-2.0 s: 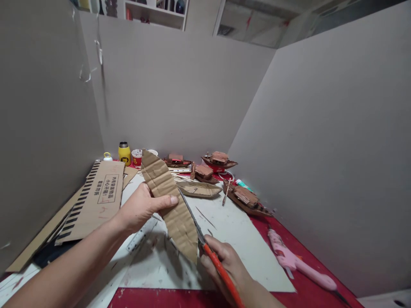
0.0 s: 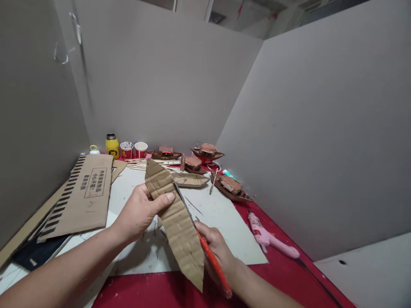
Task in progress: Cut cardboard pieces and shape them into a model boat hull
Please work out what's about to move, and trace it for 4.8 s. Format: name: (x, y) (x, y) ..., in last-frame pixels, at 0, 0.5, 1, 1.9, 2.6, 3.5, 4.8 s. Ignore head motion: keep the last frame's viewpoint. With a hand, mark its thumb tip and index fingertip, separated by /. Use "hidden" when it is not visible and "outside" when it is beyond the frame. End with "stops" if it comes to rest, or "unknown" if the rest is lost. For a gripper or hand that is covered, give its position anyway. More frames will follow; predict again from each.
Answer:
flat pointed cardboard piece: (175, 224) (181, 233) (183, 239) (132, 150) (109, 136) (95, 135) (115, 154)
scissors with orange and green handles: (200, 236) (199, 235) (198, 234) (199, 207) (218, 234) stops
small triangular cardboard scraps: hidden hidden hidden (158, 193) (158, 193) (152, 201) hidden
left hand: (180, 196)/(179, 193) (176, 188)/(174, 187) (177, 192)/(178, 191) (117, 149)/(107, 153) (94, 136)/(88, 145) (77, 130)/(72, 143) (96, 148)/(81, 153)
right hand: (189, 244)/(187, 245) (183, 245)/(186, 244) (182, 245)/(186, 245) (200, 212)/(207, 220) (190, 201)/(189, 195) (150, 198)/(149, 193) outside/(114, 287)

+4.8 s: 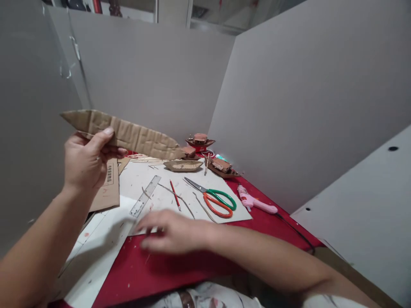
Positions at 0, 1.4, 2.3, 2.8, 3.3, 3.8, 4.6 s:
flat pointed cardboard piece: (125, 135) (115, 139) (149, 171) (172, 186) (172, 193) (171, 194) (171, 188)
unpainted cardboard boat hull: (183, 166) (176, 211) (169, 188) (169, 188) (172, 191) (171, 191) (167, 188)
left hand: (114, 132)/(106, 136) (100, 146)/(89, 141) (136, 172)/(124, 164) (152, 185)/(150, 185) (150, 192)/(150, 196) (152, 188)/(149, 191) (155, 194)/(154, 198)
right hand: (147, 242)/(134, 232) (197, 230)/(197, 236) (182, 186)/(178, 180) (189, 184)/(187, 180) (186, 186)/(187, 189) (185, 187)/(188, 186) (173, 207)/(166, 201)

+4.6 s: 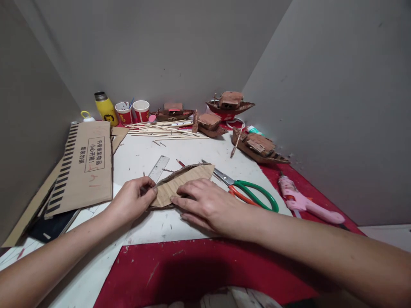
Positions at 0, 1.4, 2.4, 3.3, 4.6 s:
flat pointed cardboard piece: (181, 182) (181, 179) (179, 187) (184, 209) (206, 232)
scissors with orange and green handles: (236, 186) (236, 186) (236, 186) (236, 186) (250, 182)
unpainted cardboard boat hull: (177, 193) (175, 192) (182, 197) hidden (226, 211)
left hand: (157, 190)/(157, 194) (160, 200)/(162, 192) (161, 197)/(161, 190) (175, 185)/(171, 172) unknown
right hand: (184, 213)/(174, 201) (174, 200)/(163, 188) (210, 164)/(206, 158) (251, 218)/(241, 205) (285, 234)/(230, 196)

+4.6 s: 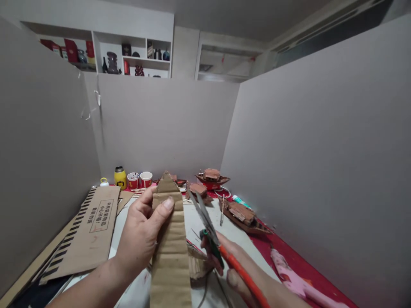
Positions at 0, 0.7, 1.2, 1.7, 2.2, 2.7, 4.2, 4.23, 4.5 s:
flat pointed cardboard piece: (170, 252) (168, 262) (174, 259) (178, 264) (176, 267) (166, 255) (174, 265) stops
scissors with orange and green handles: (216, 243) (202, 254) (206, 256) (209, 256) (210, 257) (217, 256) (210, 261) (210, 261) (208, 258)
left hand: (175, 198)/(173, 190) (176, 203)/(182, 194) (182, 204)/(187, 199) (185, 205)/(189, 202) (185, 205)/(189, 210) (174, 197)/(180, 190) (184, 204)/(186, 203) stops
right hand: (225, 276)/(206, 256) (202, 291)/(183, 272) (206, 283)/(176, 252) (200, 272)/(184, 259) (195, 278)/(188, 265) (212, 276)/(199, 267) (195, 274)/(191, 273) (196, 274)/(192, 273) (194, 271)/(190, 271)

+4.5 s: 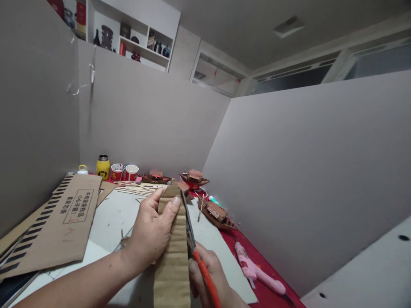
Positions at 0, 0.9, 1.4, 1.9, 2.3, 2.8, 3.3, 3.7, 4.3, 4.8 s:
flat pointed cardboard piece: (173, 255) (175, 255) (171, 254) (173, 255) (151, 278) (195, 193) (144, 172) (147, 174) (149, 174) (150, 175)
scissors with orange and green handles: (193, 249) (196, 241) (197, 242) (212, 232) (224, 224) (257, 219) (209, 236) (195, 243) stops
left hand: (185, 197)/(184, 196) (186, 197)/(189, 196) (188, 199)/(192, 200) (190, 198)/(190, 200) (205, 244)/(201, 246) (195, 221)/(199, 214) (172, 190)/(169, 189) (168, 197)/(165, 197) (170, 198)/(168, 194) (172, 199)/(170, 195)
right hand: (184, 261)/(178, 261) (185, 250)/(182, 252) (186, 252)/(187, 255) unknown

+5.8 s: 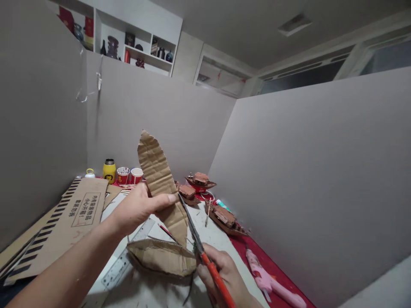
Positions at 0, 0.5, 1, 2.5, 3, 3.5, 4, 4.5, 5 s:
flat pointed cardboard piece: (162, 187) (171, 194) (172, 193) (152, 169) (149, 171) (153, 170) (158, 171) (165, 180) (171, 191)
scissors with orange and green handles: (201, 251) (202, 248) (216, 233) (202, 244) (203, 242) (203, 243) (201, 241) (201, 241) (221, 225)
left hand: (179, 200)/(182, 191) (188, 205)/(185, 205) (188, 203)/(184, 199) (177, 187)/(174, 189) (178, 188)/(172, 181) (180, 188)/(172, 180) (180, 188)/(173, 183) (182, 192)/(180, 190) (186, 201)/(180, 198)
right hand: (194, 262)/(201, 273) (195, 257)/(196, 267) (211, 243)/(205, 251) (194, 258)/(207, 261) (196, 259)/(214, 259) (194, 255)/(214, 260) (194, 251)/(210, 260) (192, 253)/(206, 262) (209, 230)/(214, 245)

